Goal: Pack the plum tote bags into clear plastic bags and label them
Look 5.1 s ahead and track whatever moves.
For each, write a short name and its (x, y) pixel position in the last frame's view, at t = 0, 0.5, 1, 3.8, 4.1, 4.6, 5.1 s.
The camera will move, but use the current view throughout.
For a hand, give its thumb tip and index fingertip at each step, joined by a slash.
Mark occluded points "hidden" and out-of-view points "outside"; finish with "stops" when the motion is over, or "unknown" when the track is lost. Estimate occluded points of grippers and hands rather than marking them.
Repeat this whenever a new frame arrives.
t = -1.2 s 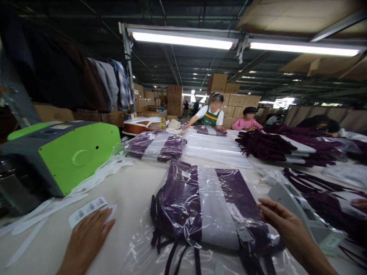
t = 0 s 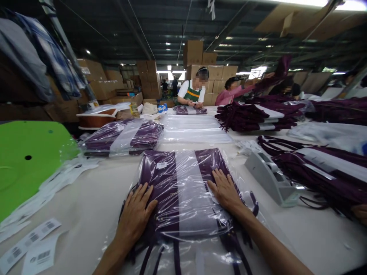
plum tote bags in a clear plastic bag: (189, 196) (188, 197) (190, 194) (187, 187) (187, 191) (190, 188) (194, 193)
left hand: (152, 200)/(151, 187) (127, 198)/(122, 194) (146, 194)/(144, 200) (198, 198)/(200, 177) (131, 198)/(126, 191) (155, 198)/(150, 188) (130, 195)/(127, 184)
right hand: (208, 181)/(212, 172) (205, 209)/(204, 190) (204, 217)/(205, 193) (292, 220)/(281, 209) (250, 177)/(252, 176) (234, 183)/(234, 179) (245, 172)/(246, 164)

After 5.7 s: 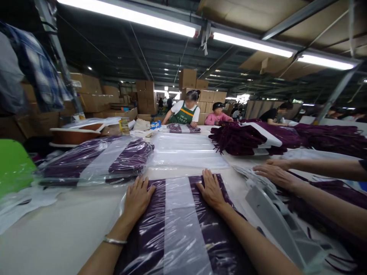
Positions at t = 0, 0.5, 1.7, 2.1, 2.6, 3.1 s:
plum tote bags in a clear plastic bag: (183, 229) (183, 221) (182, 213) (186, 213) (190, 228) (190, 247)
left hand: (152, 188)/(147, 179) (151, 191)/(145, 180) (150, 210)/(151, 194) (156, 202)/(157, 187) (161, 209)/(159, 196) outside
right hand: (197, 183)/(202, 171) (204, 181)/(208, 173) (201, 185)/(200, 175) (203, 181)/(203, 171) (208, 201)/(207, 191) outside/(175, 269)

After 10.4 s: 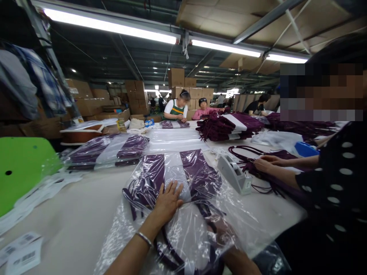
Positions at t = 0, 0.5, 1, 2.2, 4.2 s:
left hand: (181, 200)/(183, 185) (181, 200)/(182, 185) (181, 202)/(182, 186) (187, 234)/(190, 212) (99, 268)/(105, 236)

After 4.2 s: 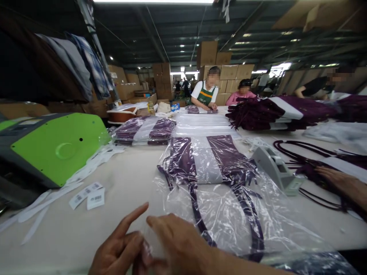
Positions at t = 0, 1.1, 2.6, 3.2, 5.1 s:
left hand: (147, 221)/(146, 197) (194, 174)/(192, 175) (198, 174)/(191, 177) (196, 174)/(192, 176) (165, 173)/(156, 168)
right hand: (154, 254)/(147, 224) (204, 174)/(204, 176) (312, 170)/(317, 176) (283, 186)/(288, 194) (240, 163)/(247, 156)

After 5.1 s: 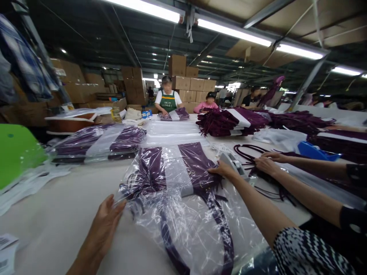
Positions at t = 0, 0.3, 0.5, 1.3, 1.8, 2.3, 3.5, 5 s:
plum tote bags in a clear plastic bag: (178, 183) (176, 183) (172, 186) (170, 192) (169, 188) (165, 188) (162, 186) (169, 185)
left hand: (125, 198)/(116, 192) (138, 188)/(131, 182) (139, 171)/(131, 165) (180, 258)/(185, 249) (163, 253)/(165, 258) (150, 238)/(152, 221) outside/(159, 269) (158, 185)/(158, 185)

